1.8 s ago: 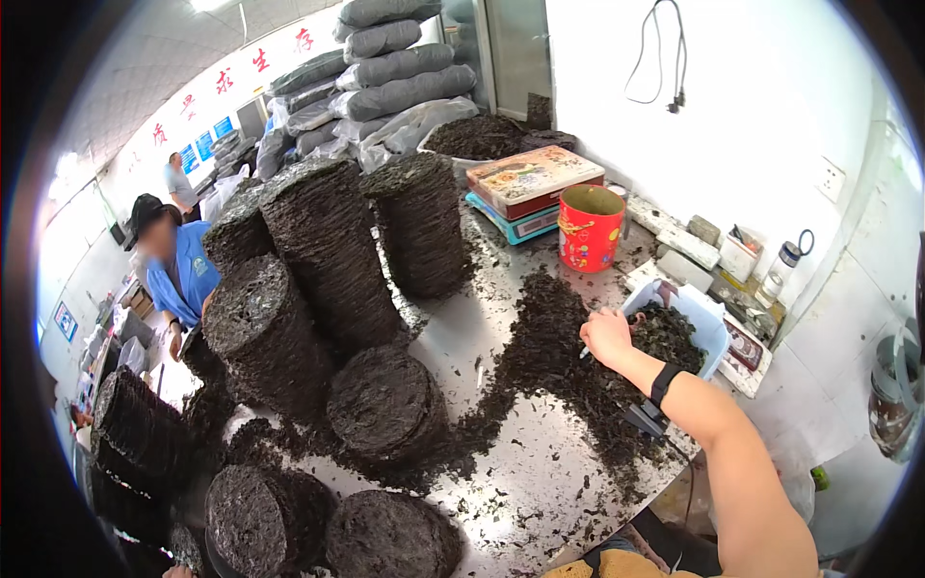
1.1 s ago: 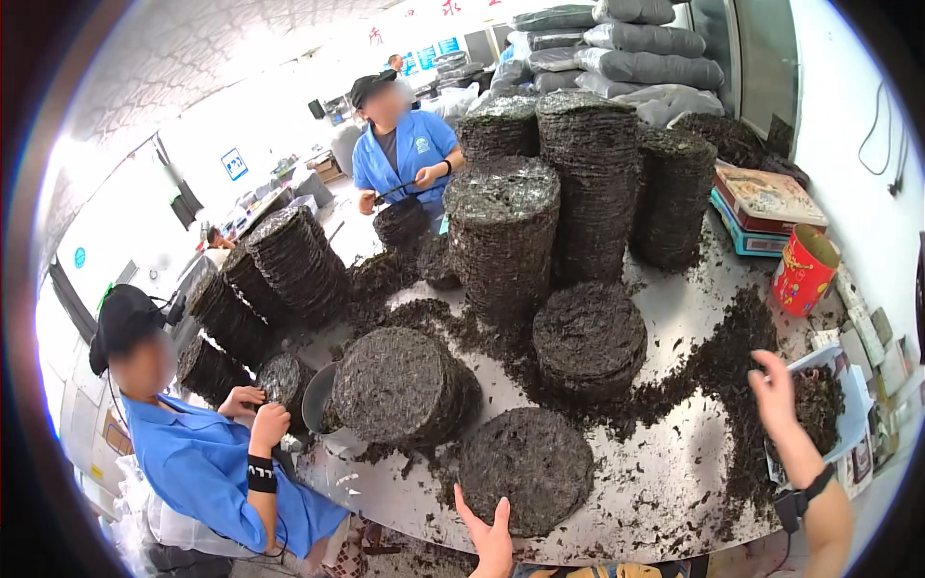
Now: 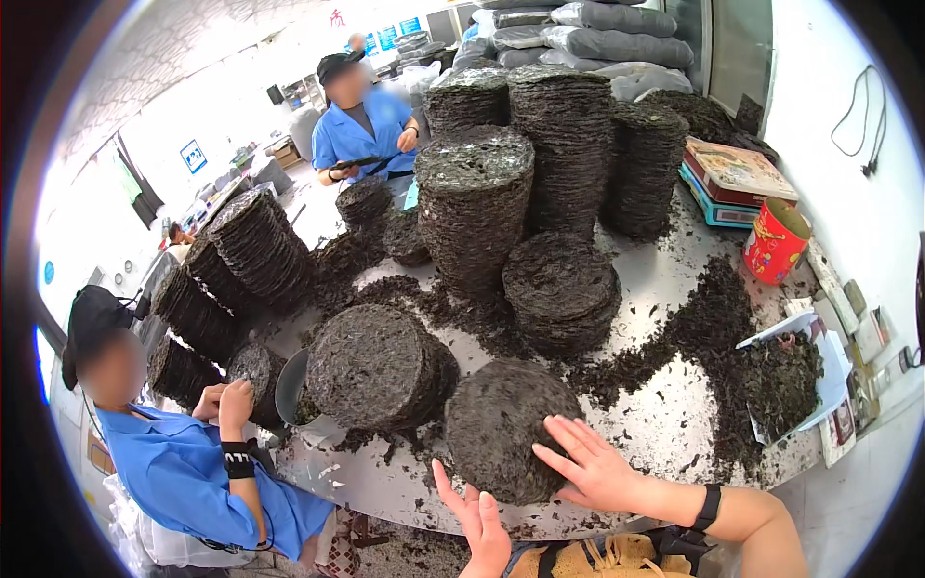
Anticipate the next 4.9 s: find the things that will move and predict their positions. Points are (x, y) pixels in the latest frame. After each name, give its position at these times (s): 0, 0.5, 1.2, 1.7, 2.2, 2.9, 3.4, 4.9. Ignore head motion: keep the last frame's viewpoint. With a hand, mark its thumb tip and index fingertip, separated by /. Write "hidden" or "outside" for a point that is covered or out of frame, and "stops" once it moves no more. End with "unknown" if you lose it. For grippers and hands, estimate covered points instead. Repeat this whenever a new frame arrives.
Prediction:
round dried seaweed cake: (513, 429) (557, 422) (599, 453) (627, 464) (598, 442) (610, 437) (551, 428) (589, 434)
left hand: (483, 490)/(440, 462) (503, 491)/(487, 462) (579, 503)/(589, 493) (571, 521)/(585, 505) (556, 487)/(569, 467) (563, 474)/(580, 460) (586, 477)/(588, 460) (597, 487)/(585, 477)
right hand: (561, 491)/(539, 445) (635, 431)/(621, 431) (640, 455)/(640, 445) (678, 474)/(675, 469) (736, 423)/(731, 416) (758, 406)/(746, 403) (647, 457)/(640, 450) (671, 470)/(660, 471)

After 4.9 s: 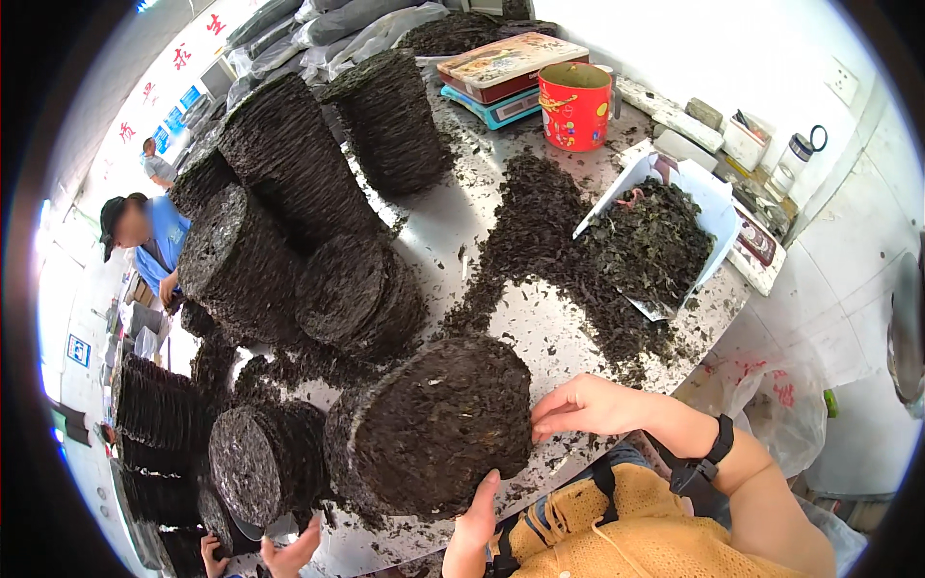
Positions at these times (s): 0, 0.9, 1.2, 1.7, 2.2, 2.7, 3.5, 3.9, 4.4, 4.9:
round dried seaweed cake: (441, 426) (444, 415) (474, 407) (496, 357) (496, 357) (496, 357) (496, 357) hidden hidden hidden
round dried seaweed cake: (359, 458) (359, 458) (359, 458) (359, 458) (360, 469) (422, 450) (437, 438) (482, 376) (502, 355) (502, 355)
round dried seaweed cake: hidden hidden hidden hidden hidden (358, 467) (358, 467) (388, 471) (379, 475) (375, 478)
left hand: (489, 467)/(485, 454) (486, 464)/(494, 459) (510, 469)/(517, 455) (407, 531)/(380, 518) (392, 529)/(363, 505) (412, 512)/(403, 490) (416, 509)/(417, 489) (398, 517)/(404, 500) (393, 523)/(398, 506) (431, 530)/(406, 505)
right hand: (543, 423)/(536, 426) (538, 427)/(538, 417) (612, 299)/(593, 303) (489, 431)/(463, 391) (433, 495)/(424, 467) (465, 434)/(467, 401) (488, 399)/(494, 351) (549, 352)/(553, 316) (518, 420)/(486, 402) (456, 526)/(422, 494)

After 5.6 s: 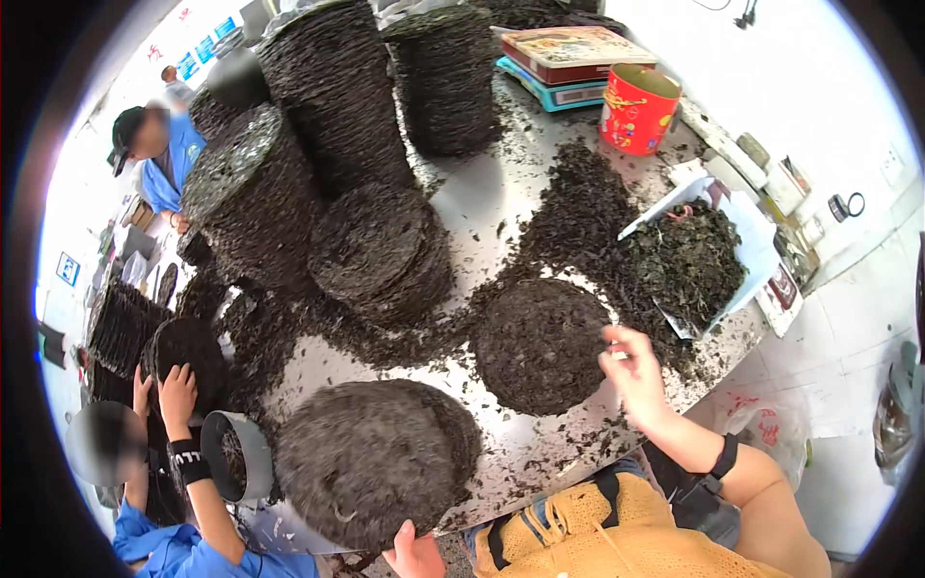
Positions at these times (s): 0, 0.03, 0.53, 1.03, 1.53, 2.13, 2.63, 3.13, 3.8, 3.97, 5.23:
round dried seaweed cake: (366, 465) (364, 465) (373, 446) (366, 452) (387, 449) (509, 427) (504, 422) (479, 441) (551, 356) (550, 353) (592, 355)
round dried seaweed cake: hidden hidden hidden hidden hidden hidden hidden hidden (443, 439) (424, 431) (424, 391)
left hand: (396, 522)/(392, 506) (391, 524)/(392, 508) (370, 510)/(380, 479) (381, 516)/(381, 501) (385, 510)/(403, 503) (515, 490)/(503, 461) (495, 480)/(481, 462) (502, 494)/(441, 455) (465, 505)/(408, 464) (438, 507)/(390, 477) (439, 470)/(397, 443)
right hand: (610, 355)/(613, 333) (598, 366)/(599, 345) (568, 331)/(570, 324) (651, 283)/(654, 276) (560, 340)/(560, 338) (501, 469)/(499, 458) (694, 282)/(680, 277) (523, 502)/(495, 469) (582, 384)/(573, 383) (600, 344)/(597, 356) (631, 344)/(628, 339)

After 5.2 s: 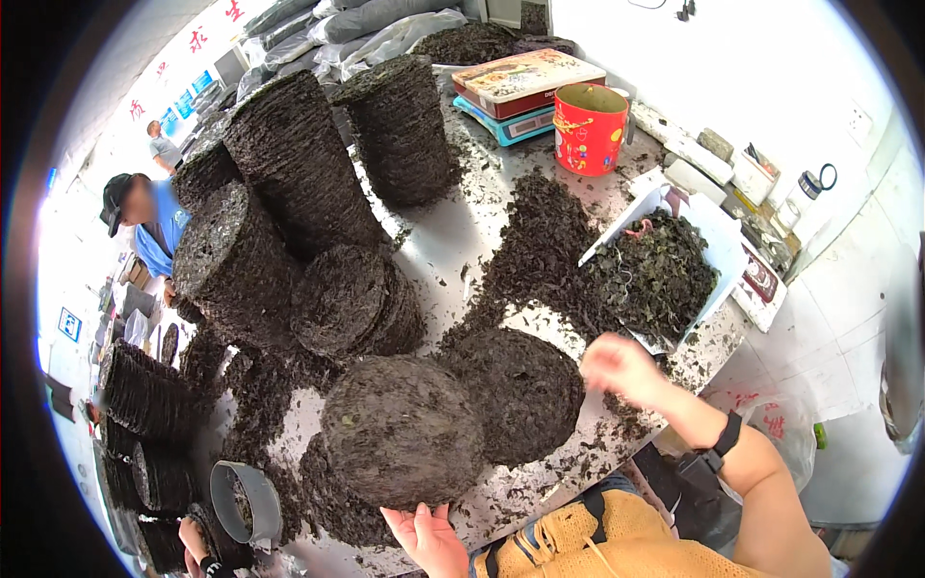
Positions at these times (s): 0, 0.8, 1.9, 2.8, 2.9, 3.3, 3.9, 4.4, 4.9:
round dried seaweed cake: (402, 431) (421, 432) (475, 437) (443, 381) (445, 382) (447, 382) (450, 382) (516, 405) (532, 451)
left hand: (420, 500)/(383, 478) (433, 501)/(395, 483) (459, 502)/(430, 481) (444, 439)/(457, 414) (443, 439)/(457, 414) unknown
right hand: (597, 368)/(594, 363) (621, 328)/(620, 323) (539, 375)/(538, 364) (535, 353)/(536, 349) (533, 346)/(534, 344) (601, 283)/(599, 278) (558, 325)/(559, 322) (576, 354)/(565, 351) (504, 440)/(502, 427)

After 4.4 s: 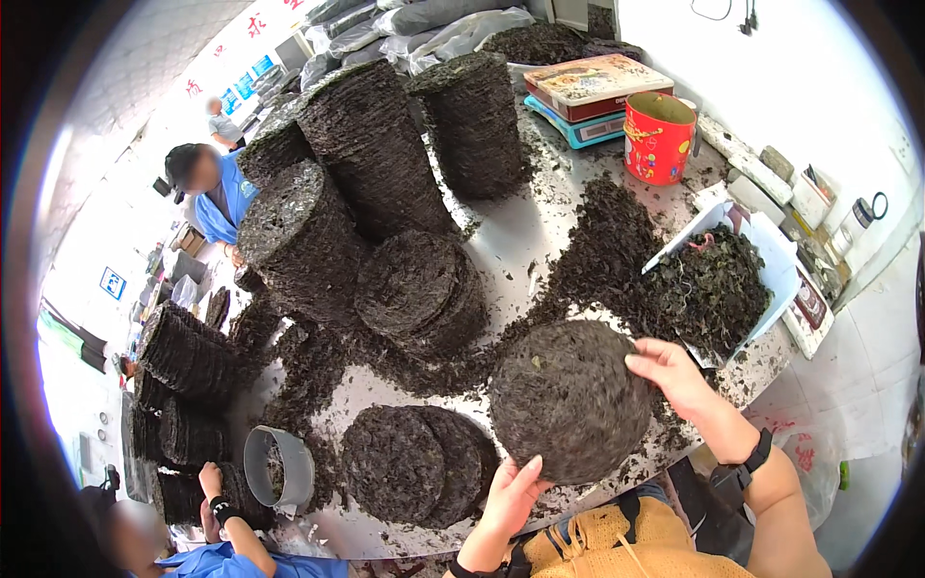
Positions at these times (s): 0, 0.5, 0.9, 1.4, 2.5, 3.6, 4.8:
round dried seaweed cake: (569, 402) (579, 447) (558, 426) (624, 400) (602, 326) (565, 367) (565, 367)
round dried seaweed cake: (392, 462) (392, 462) (392, 462) (392, 462) (392, 462) (392, 462) (419, 452)
left hand: (530, 455)/(532, 439) (537, 465)/(534, 444) (518, 455)/(509, 438) (610, 496)/(614, 456) (608, 500)/(612, 473) unknown
right hand: (633, 357)/(623, 354) (557, 432)/(557, 419) (654, 347)/(650, 343) (712, 344)/(705, 338) (670, 339)/(662, 312) (622, 376)/(613, 364) (480, 470)/(471, 462)

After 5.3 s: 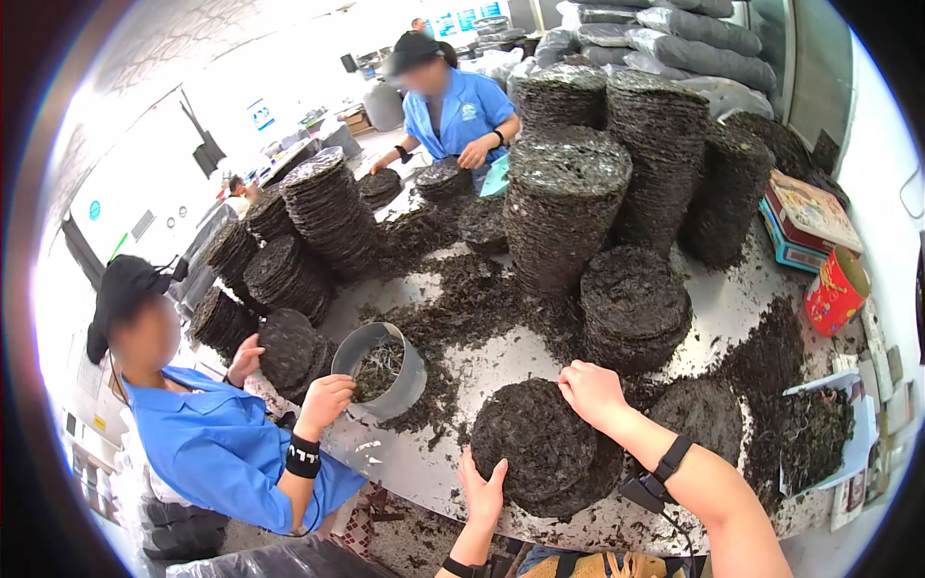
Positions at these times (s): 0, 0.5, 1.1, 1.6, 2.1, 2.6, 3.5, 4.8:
round dried seaweed cake: (532, 438) (532, 426) (607, 425) (604, 407) (621, 408) (634, 412) (634, 424) (656, 436)
left hand: (503, 462)/(468, 446) (494, 455)/(484, 442) (570, 463)/(571, 449) (609, 468)/(622, 458) (619, 466)/(627, 461) (639, 469)/(641, 456) (652, 480)/(649, 463) (661, 483)/(664, 476)
right hand: (563, 384)/(566, 380) (794, 414)/(791, 415) (681, 449)/(675, 438) (659, 476)/(665, 465) (774, 445)/(772, 435) (756, 451)/(757, 446) (693, 478)/(699, 472) (789, 458)/(780, 456)

